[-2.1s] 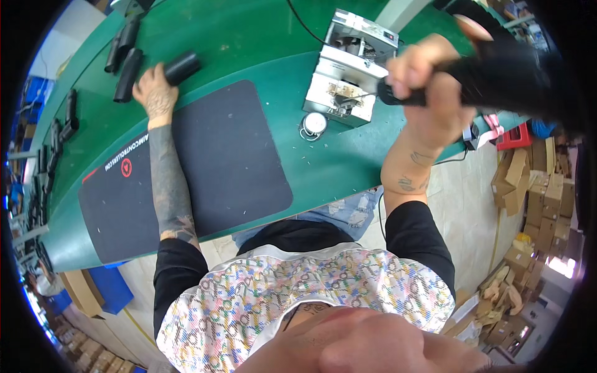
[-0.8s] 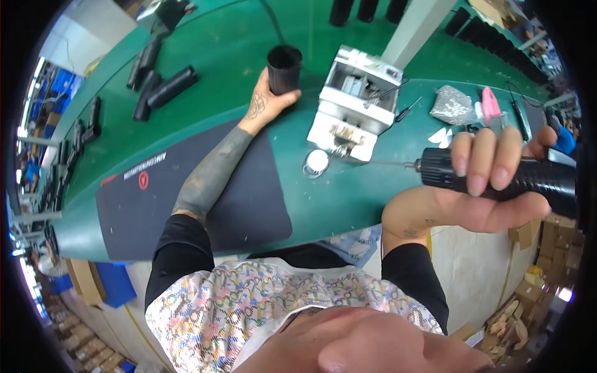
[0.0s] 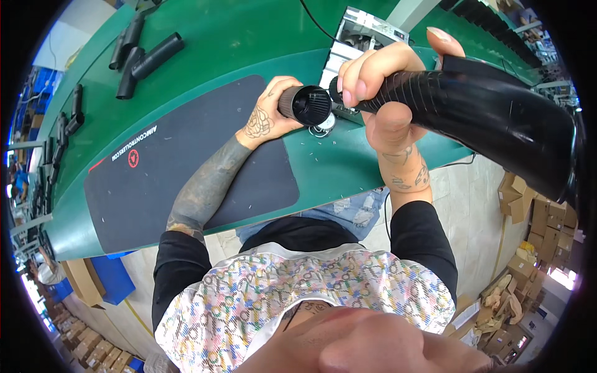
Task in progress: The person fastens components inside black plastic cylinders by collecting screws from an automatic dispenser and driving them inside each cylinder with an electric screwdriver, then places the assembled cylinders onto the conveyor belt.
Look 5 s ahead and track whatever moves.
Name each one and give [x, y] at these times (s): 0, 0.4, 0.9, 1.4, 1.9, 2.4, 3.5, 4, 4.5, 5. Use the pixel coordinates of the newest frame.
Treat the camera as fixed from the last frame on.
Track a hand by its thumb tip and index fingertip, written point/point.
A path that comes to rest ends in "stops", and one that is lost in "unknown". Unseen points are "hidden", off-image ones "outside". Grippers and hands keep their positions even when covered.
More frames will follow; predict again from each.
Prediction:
black electric screwdriver: [452, 104] [440, 82] [495, 143] [432, 53] [465, 116] [461, 84] [442, 71] [435, 81] [440, 85] [441, 82]
black plastic cylinder: [304, 104] [306, 105] [287, 75] [284, 99] [294, 96] [298, 93] [299, 94] [300, 96] hidden hidden
left hand: [308, 117]/[303, 85] [306, 120]/[301, 85] [296, 98]/[280, 67] [294, 107]/[282, 75] [297, 109]/[289, 77] [300, 109]/[293, 76] [293, 112]/[290, 78] [292, 113]/[290, 80] unknown
right hand: [388, 123]/[428, 11] [345, 103]/[392, 14] [531, 185]/[551, 117] [414, 48]/outside [480, 160]/[501, 57] [376, 95]/[419, 29] [371, 86]/[401, 6] [359, 100]/[395, 10] [342, 106]/[390, 18] [346, 102]/[392, 18]

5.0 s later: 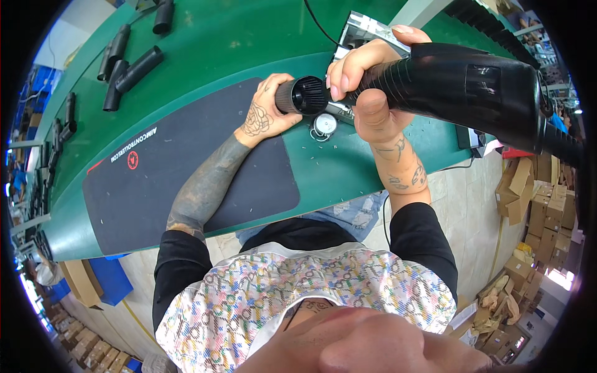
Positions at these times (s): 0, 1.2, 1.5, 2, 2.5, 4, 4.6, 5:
black electric screwdriver: [438, 84] [489, 110] [438, 48] [479, 126] [432, 87] [437, 67] [470, 138] [426, 98]
black plastic cylinder: hidden [287, 77] [284, 86] [291, 97] [294, 100] [281, 103] [294, 102] [294, 102]
right hand: [351, 102]/[393, 24] [519, 121]/[529, 73] [401, 43]/[415, 5] [521, 157]/[536, 86] [334, 96]/[382, 21] [454, 72]/[451, 7] [484, 182]/[515, 109] [347, 108]/[378, 61]

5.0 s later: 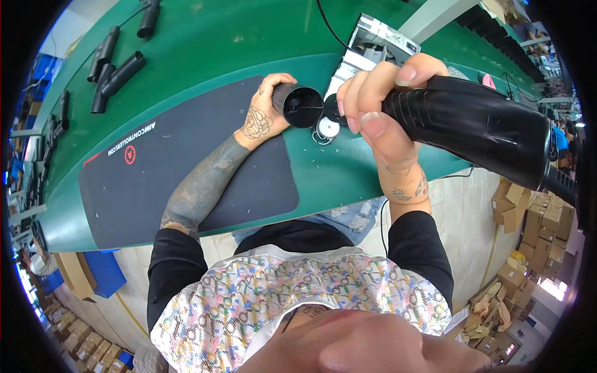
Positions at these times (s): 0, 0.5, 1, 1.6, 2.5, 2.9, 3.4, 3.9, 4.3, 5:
black electric screwdriver: [448, 117] [439, 115] [451, 131] [486, 100] [566, 118] hidden [537, 149] [515, 195] [496, 166] [479, 136]
black plastic cylinder: [297, 102] [297, 102] [296, 90] [173, 69] [159, 86] stops
black plastic cylinder: hidden hidden hidden hidden outside outside [292, 40] [313, 121] [312, 110] [312, 110]
right hand: [365, 119]/[404, 73] [345, 114]/[382, 74] [417, 127]/[460, 87] [469, 98]/[470, 48] unknown

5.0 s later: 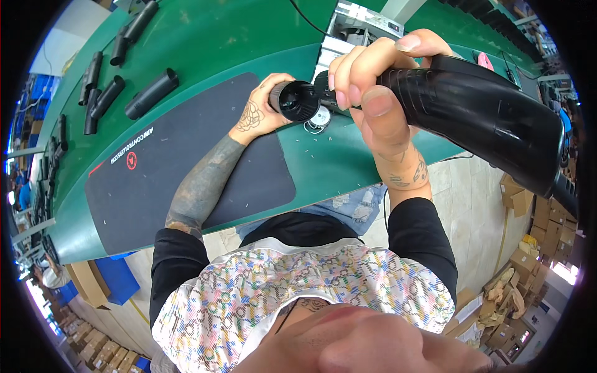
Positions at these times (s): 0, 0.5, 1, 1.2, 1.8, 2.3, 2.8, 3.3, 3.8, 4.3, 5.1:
black electric screwdriver: [448, 101] [434, 106] [412, 96] [414, 94] [455, 61] [477, 93] [446, 71] [439, 89] [428, 56] [476, 102] [417, 29]
black plastic cylinder: [292, 102] [292, 102] [291, 102] [294, 106] [288, 82] [292, 91] [285, 93] [284, 86] [285, 85] [275, 77] [283, 84]
right hand: [370, 100]/[410, 36] [335, 100]/[375, 46] [320, 93]/[358, 50] [318, 93]/[354, 53] [423, 49]/[422, 2] [469, 70]/[459, 18] [494, 68]/[441, 5] [458, 133]/[456, 36] [358, 58]/[375, 6] [516, 145]/[514, 63] [396, 19]/outside

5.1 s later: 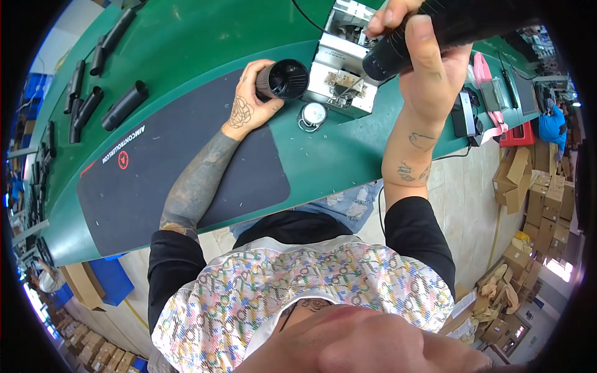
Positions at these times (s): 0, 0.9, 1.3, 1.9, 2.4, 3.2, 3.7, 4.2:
black electric screwdriver: [434, 30] [476, 147] [433, 75] [420, 73] [508, 134] [465, 104] [423, 107] [415, 88]
black plastic cylinder: [283, 80] [281, 91] [280, 88] [279, 83] [282, 68] [281, 93] [278, 99] [283, 99]
right hand: [417, 19]/outside [494, 184]/[542, 116] [342, 67]/[387, 13] [333, 77]/[374, 33] [529, 131]/[559, 101] [523, 136]/[499, 31] [352, 121]/[423, 27] [319, 97]/[361, 35]

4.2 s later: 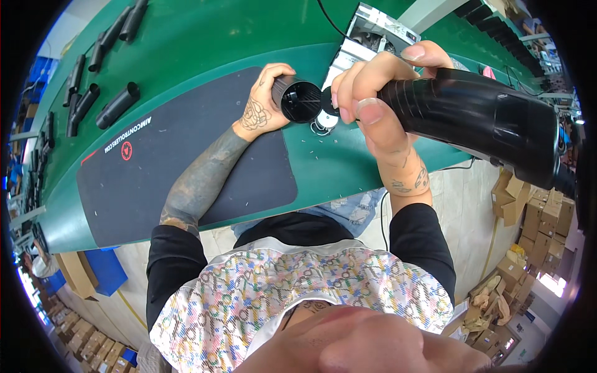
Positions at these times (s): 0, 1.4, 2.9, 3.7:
black electric screwdriver: [448, 107] [395, 48] [497, 71] [571, 228]
black plastic cylinder: [297, 99] [160, 51] [150, 15] [150, 15]
left hand: [301, 103]/[293, 73] [187, 61]/[175, 41] [284, 68]/[279, 53] [312, 54]/[310, 38]
right hand: [353, 103]/[406, 50] [321, 87]/[330, 35] [495, 61]/[478, 12] [558, 250]/[566, 242]

